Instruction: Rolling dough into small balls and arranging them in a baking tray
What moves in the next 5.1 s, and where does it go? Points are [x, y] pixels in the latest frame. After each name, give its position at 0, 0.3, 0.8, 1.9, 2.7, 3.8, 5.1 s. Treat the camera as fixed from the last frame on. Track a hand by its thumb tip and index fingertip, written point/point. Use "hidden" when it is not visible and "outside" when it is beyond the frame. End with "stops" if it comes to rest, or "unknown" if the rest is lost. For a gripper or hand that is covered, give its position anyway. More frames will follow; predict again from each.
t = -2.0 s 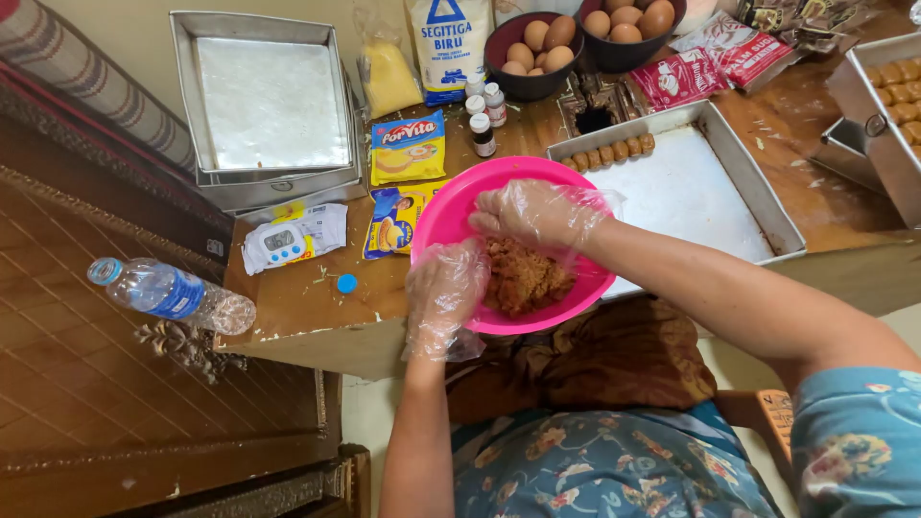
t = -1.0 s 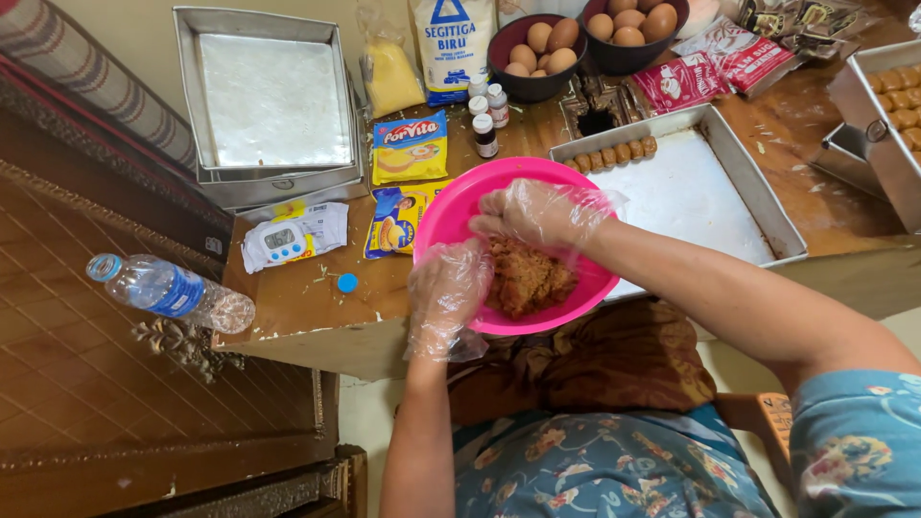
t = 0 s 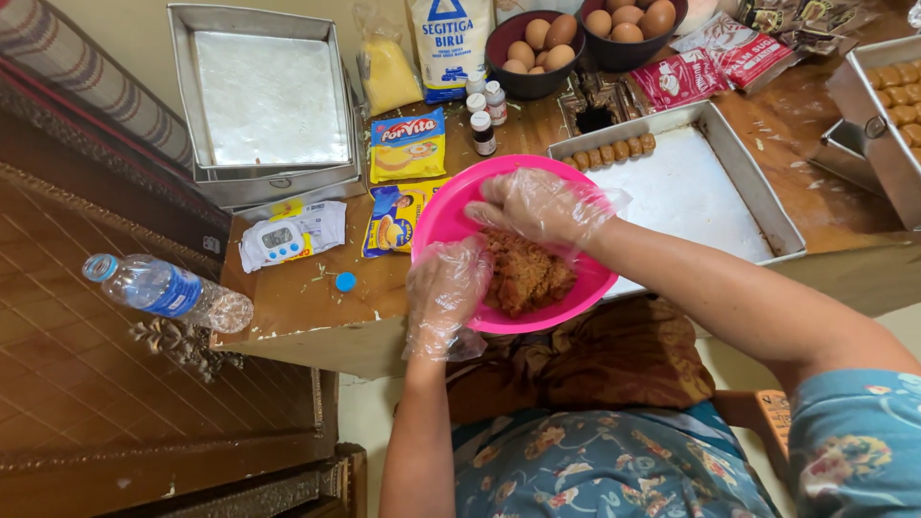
left hand: [481, 256]/[478, 265] [480, 258]/[477, 266] [483, 258]/[479, 265] [486, 243]/[481, 239] [383, 215]/[479, 186] [389, 213]/[483, 170] [571, 248]/[557, 217]
right hand: [474, 209]/[494, 224] [474, 219]/[491, 222] [483, 208]/[499, 218] [476, 179]/[464, 164] [504, 361]/[451, 248] [493, 399]/[440, 270] [529, 268]/[524, 233]

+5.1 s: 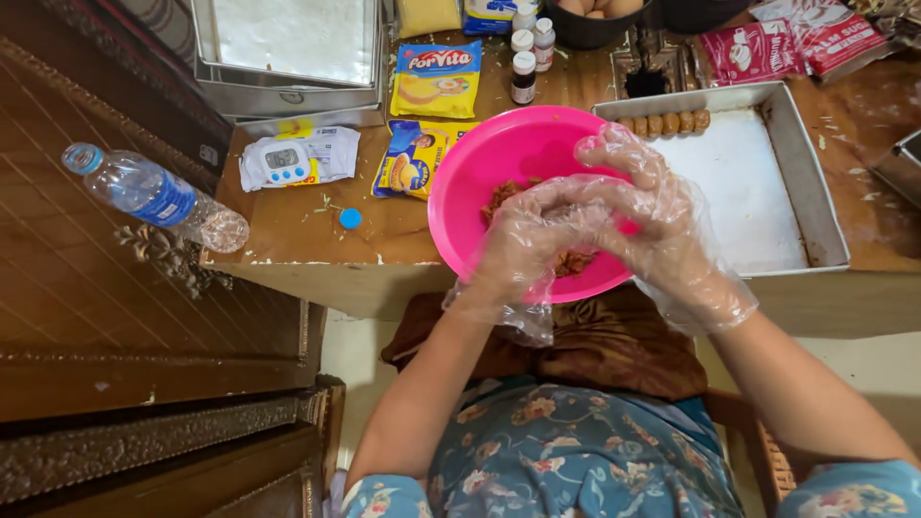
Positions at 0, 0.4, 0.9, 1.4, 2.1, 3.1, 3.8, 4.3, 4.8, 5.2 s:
left hand: [615, 221]/[603, 184] [583, 190]/[588, 172] [574, 198]/[586, 171] [592, 201]/[592, 161] [583, 190]/[577, 158] [579, 193]/[564, 153] [721, 335]/[746, 312] [654, 323]/[678, 271] [660, 322]/[673, 273] [636, 285]/[669, 262]
right hand: [564, 235]/[567, 196] [562, 239]/[569, 197] [565, 227]/[574, 190] [568, 229]/[579, 197] [562, 225]/[571, 181] [577, 207]/[580, 167] [736, 111]/[739, 117] [728, 107]/[722, 115] [730, 107]/[728, 105] [721, 123]/[716, 105]

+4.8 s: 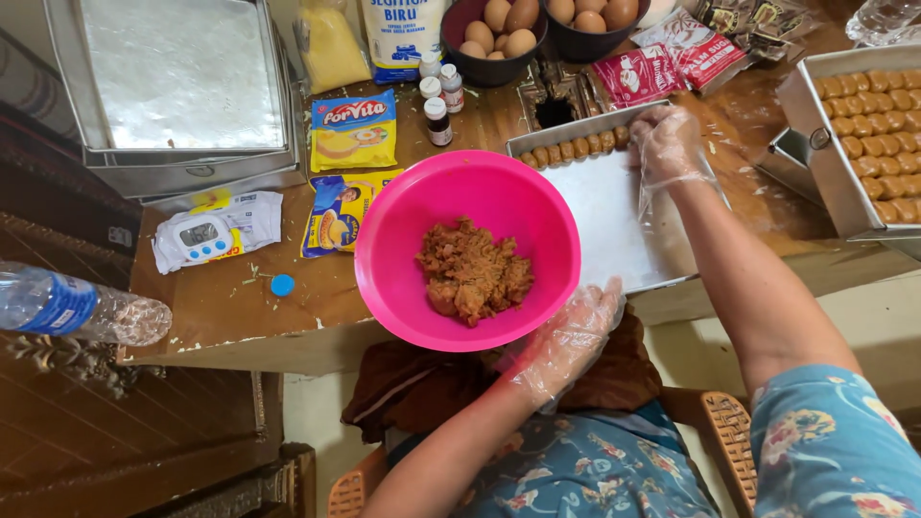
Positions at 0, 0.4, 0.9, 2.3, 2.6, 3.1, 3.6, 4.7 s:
left hand: [605, 338]/[609, 289] [578, 305]/[604, 278] [584, 313]/[588, 305] [427, 260]/[427, 230] [439, 258]/[443, 240] [420, 239]/[432, 260] [417, 254]/[432, 245] [440, 251]/[436, 238]
right hand: [633, 124]/[632, 122] [627, 141]/[620, 125] [542, 146]/[539, 150] [453, 237]/[425, 231] [471, 243]/[440, 218] [475, 256]/[456, 237] [426, 244]/[453, 271] [462, 176]/[481, 198]

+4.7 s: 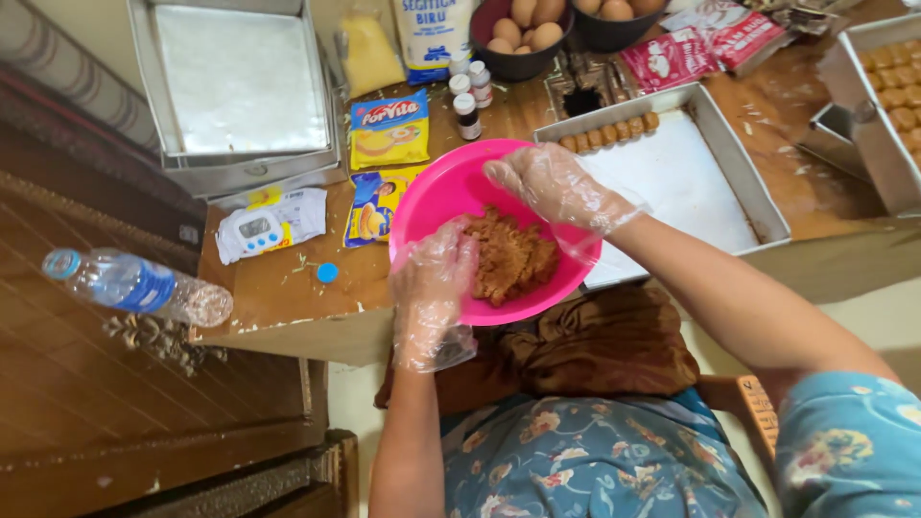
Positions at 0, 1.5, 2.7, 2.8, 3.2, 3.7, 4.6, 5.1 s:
right hand: [491, 169]/[509, 190] [492, 158]/[486, 149] [494, 142]/[494, 160] [502, 133]/[509, 169] [492, 145]/[498, 170] [502, 132]/[495, 156] [501, 128]/[514, 172] [499, 130]/[490, 143]

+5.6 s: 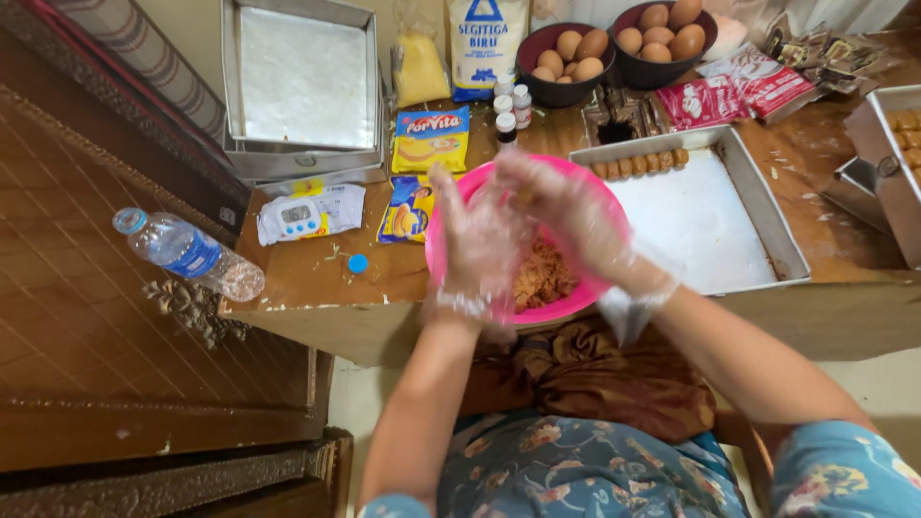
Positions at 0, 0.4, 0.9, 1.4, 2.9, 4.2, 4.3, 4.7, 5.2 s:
small brown dough ball: [525, 191] hidden hidden hidden hidden [569, 241] [570, 241] [567, 230] [557, 232]
left hand: [438, 167]/[513, 150] [430, 184]/[539, 168] [435, 201]/[547, 178] [456, 205]/[573, 175] [565, 227]/[557, 190] [562, 226]/[566, 201] [563, 228]/[567, 200] [556, 224]/[557, 188] [562, 234]/[562, 214]
right hand: [571, 187]/[508, 165] [508, 386]/[450, 229] [546, 298]/[518, 180] [504, 330]/[478, 201] [533, 278]/[517, 188] [556, 267]/[555, 228] [557, 263]/[553, 228] [550, 264]/[557, 186] [561, 264]/[557, 198]

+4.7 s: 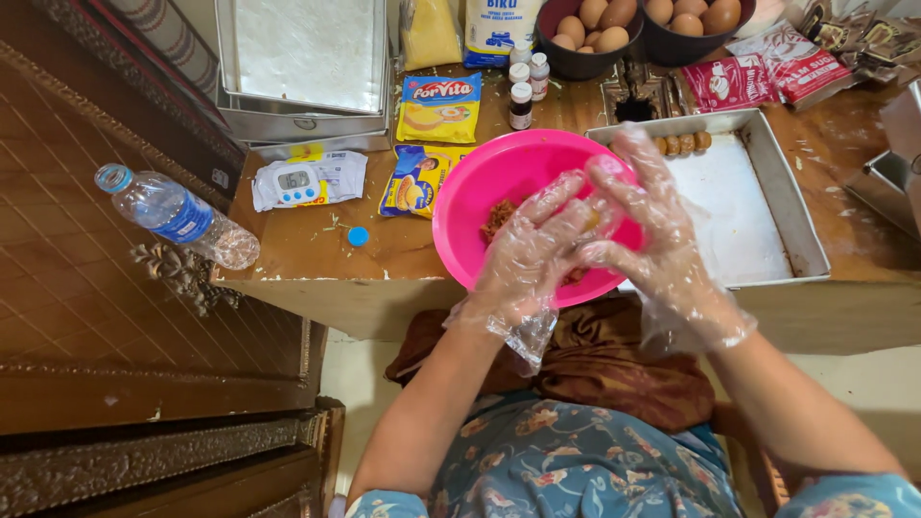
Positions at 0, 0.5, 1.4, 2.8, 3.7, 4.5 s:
small brown dough ball: [591, 219] [584, 221] [592, 240] [594, 237] hidden [716, 139]
left hand: [582, 212]/[584, 172] [589, 223]/[591, 201] [572, 214]/[596, 208] [583, 240]/[558, 180] [657, 322]/[679, 277] [642, 318]/[648, 294]
right hand: [573, 255]/[587, 170] [584, 256]/[588, 184] [583, 254]/[579, 220] [582, 253]/[581, 213] [718, 133]/[722, 138] [720, 145]/[714, 142]

